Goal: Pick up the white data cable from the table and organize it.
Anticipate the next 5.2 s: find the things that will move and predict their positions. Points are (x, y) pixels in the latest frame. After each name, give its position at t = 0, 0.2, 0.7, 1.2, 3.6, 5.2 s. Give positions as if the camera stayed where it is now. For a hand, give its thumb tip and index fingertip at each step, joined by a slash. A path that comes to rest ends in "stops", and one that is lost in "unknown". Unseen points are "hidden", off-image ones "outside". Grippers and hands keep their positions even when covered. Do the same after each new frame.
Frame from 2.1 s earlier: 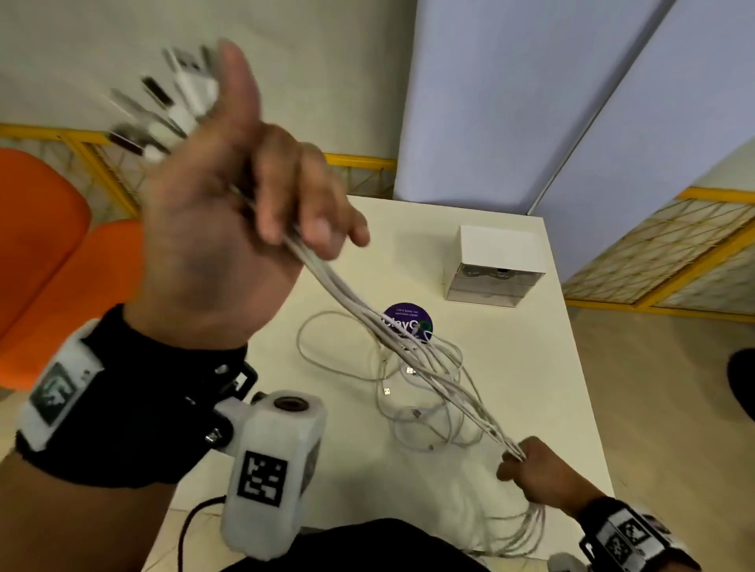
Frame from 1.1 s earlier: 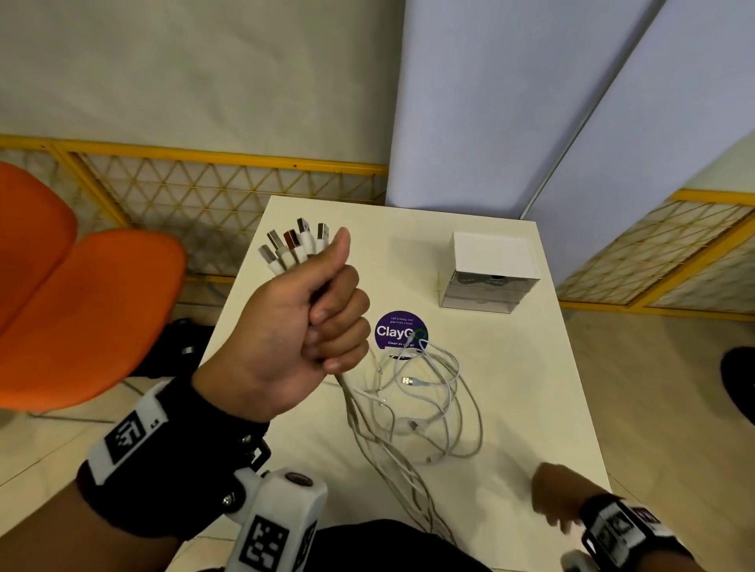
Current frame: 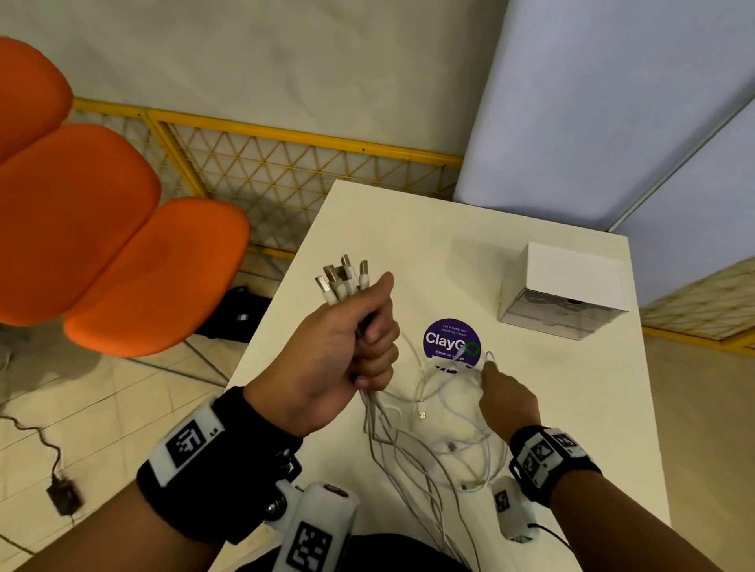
bundle of white data cables: (373, 419) (394, 415) (447, 422) (441, 420) hidden (442, 499)
pale blue data cable: (462, 407) (495, 414) (574, 531) (520, 536) hidden (489, 557)
left hand: (391, 279)/(360, 333) (411, 276)/(392, 319) (525, 303)/(506, 319) (455, 240)/(448, 319) unknown
right hand: (488, 386)/(486, 371) (498, 347)/(502, 351) (467, 345)/(477, 348) (467, 352)/(487, 368) unknown

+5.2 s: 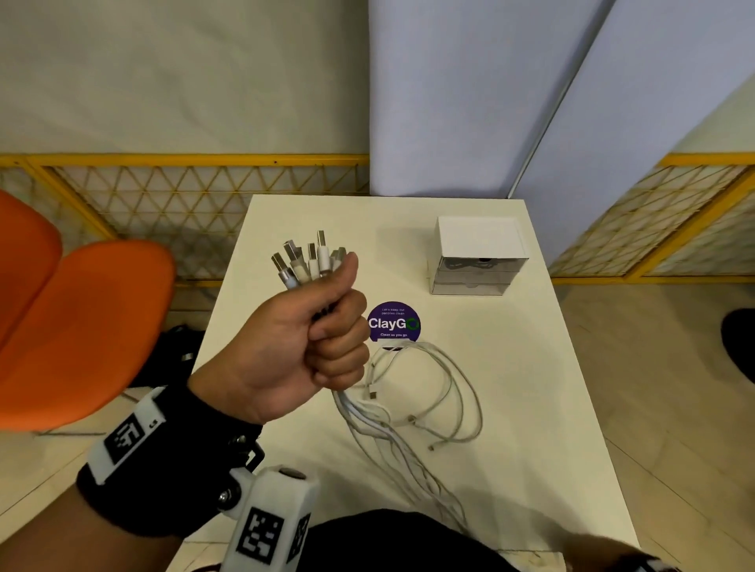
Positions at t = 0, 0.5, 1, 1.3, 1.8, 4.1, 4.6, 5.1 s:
bundle of white data cables: (360, 419) (347, 421) (347, 408) (359, 395) (382, 393) (333, 384) (349, 374) (386, 394)
pale blue data cable: (377, 427) (359, 425) (359, 413) hidden hidden hidden hidden hidden
white data cable: (446, 395) (446, 395) (422, 382) (432, 370) (406, 375) (495, 348) (462, 423) (447, 475)
left hand: (356, 258)/(314, 331) (353, 273)/(311, 335) (351, 275)/(313, 326) (373, 276)/(345, 306) (420, 265)/(425, 310) (311, 246)/(258, 272) (292, 208)/(266, 277) (389, 209)/(359, 288)

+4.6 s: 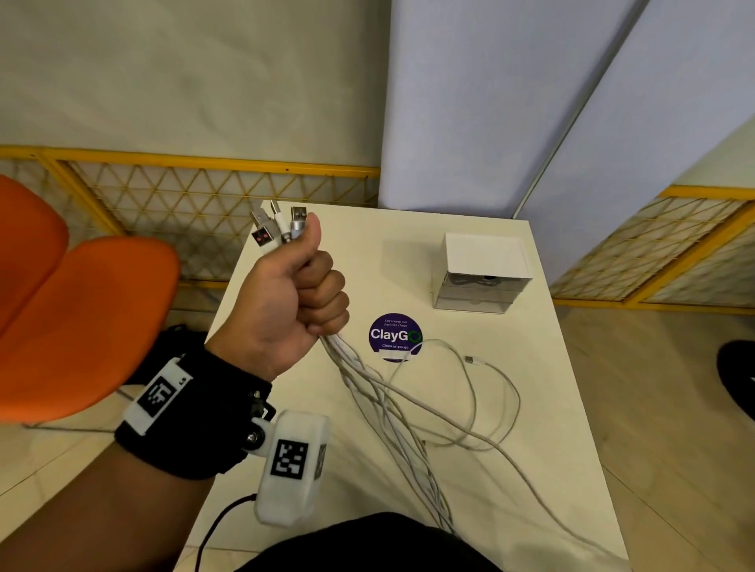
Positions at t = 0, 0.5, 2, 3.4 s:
bundle of white data cables: (360, 383) (399, 404) (428, 402) (379, 382)
white data cable: (478, 436) (460, 474) hidden hidden
white data cable: (466, 399) (466, 399) (466, 399) (430, 387)
left hand: (315, 219)/(285, 284) (411, 226)/(378, 300) (416, 222)/(422, 302) (426, 283)/(385, 297)
right hand: (660, 526)/(676, 534) (401, 380)/(397, 323) (530, 476)/(539, 492) (408, 350)/(393, 331)

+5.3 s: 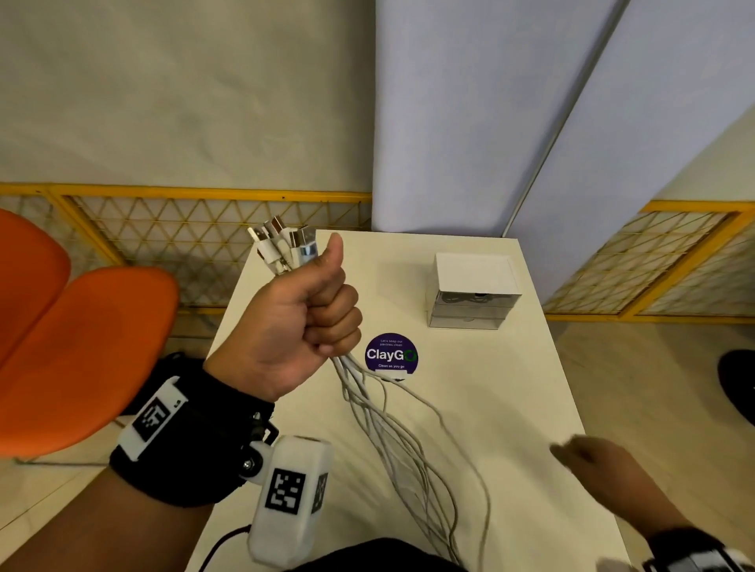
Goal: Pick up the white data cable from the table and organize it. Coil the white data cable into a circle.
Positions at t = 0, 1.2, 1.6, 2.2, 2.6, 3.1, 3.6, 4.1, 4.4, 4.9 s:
bundle of white data cables: (363, 407) hidden hidden hidden (376, 379) (371, 326) (513, 315) (493, 250) (463, 256) (425, 267)

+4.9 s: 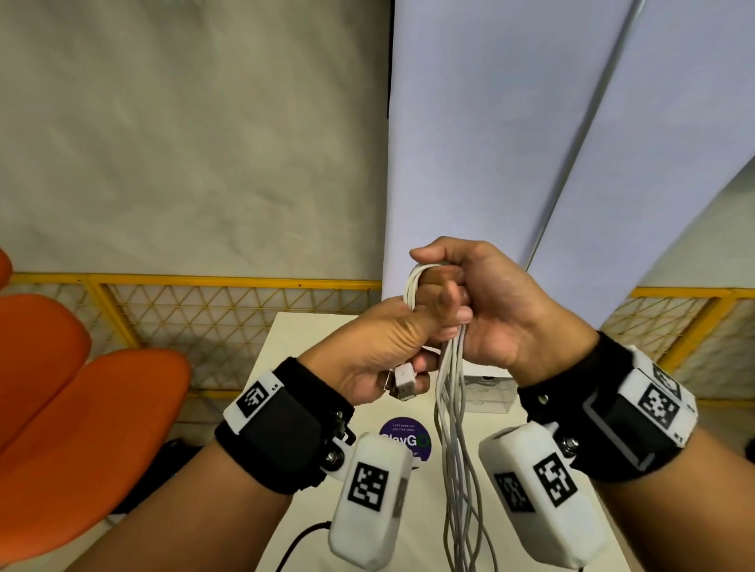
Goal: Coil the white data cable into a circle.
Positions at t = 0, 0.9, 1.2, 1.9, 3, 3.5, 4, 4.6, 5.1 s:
bundle of white data cables: (449, 360) (439, 372) (440, 370) (455, 388) (416, 366) (374, 365) (409, 399) (391, 368) (427, 390)
left hand: (466, 304)/(475, 318) (504, 355)/(457, 356) (480, 351)/(451, 356) (488, 384)/(455, 385) (462, 344)/(419, 377) (405, 300)/(419, 329) (442, 347)/(441, 375) (377, 287)/(356, 334) (457, 334)/(449, 378)
right hand: (417, 255)/(470, 282) (419, 275)/(453, 296) (422, 271)/(459, 289) (401, 239)/(451, 285) (421, 217)/(401, 272) (385, 395)/(427, 427) (435, 424)/(493, 417) (430, 397)/(490, 398) (456, 400)/(510, 383)

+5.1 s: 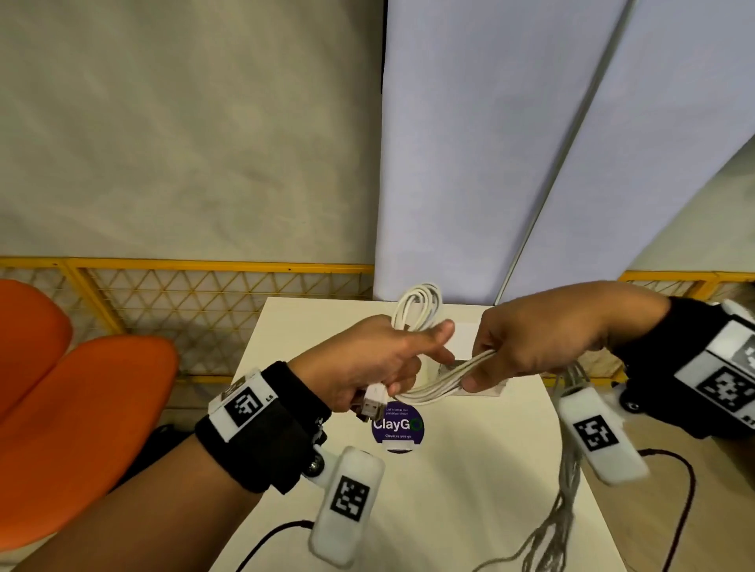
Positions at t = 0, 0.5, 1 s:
bundle of white data cables: (427, 380) (444, 361) (416, 359)
left hand: (458, 323)/(449, 367) (468, 413)/(441, 409) (440, 406)/(410, 403)
right hand: (457, 390)/(513, 372) (473, 359)/(496, 347) (440, 354)/(401, 293)

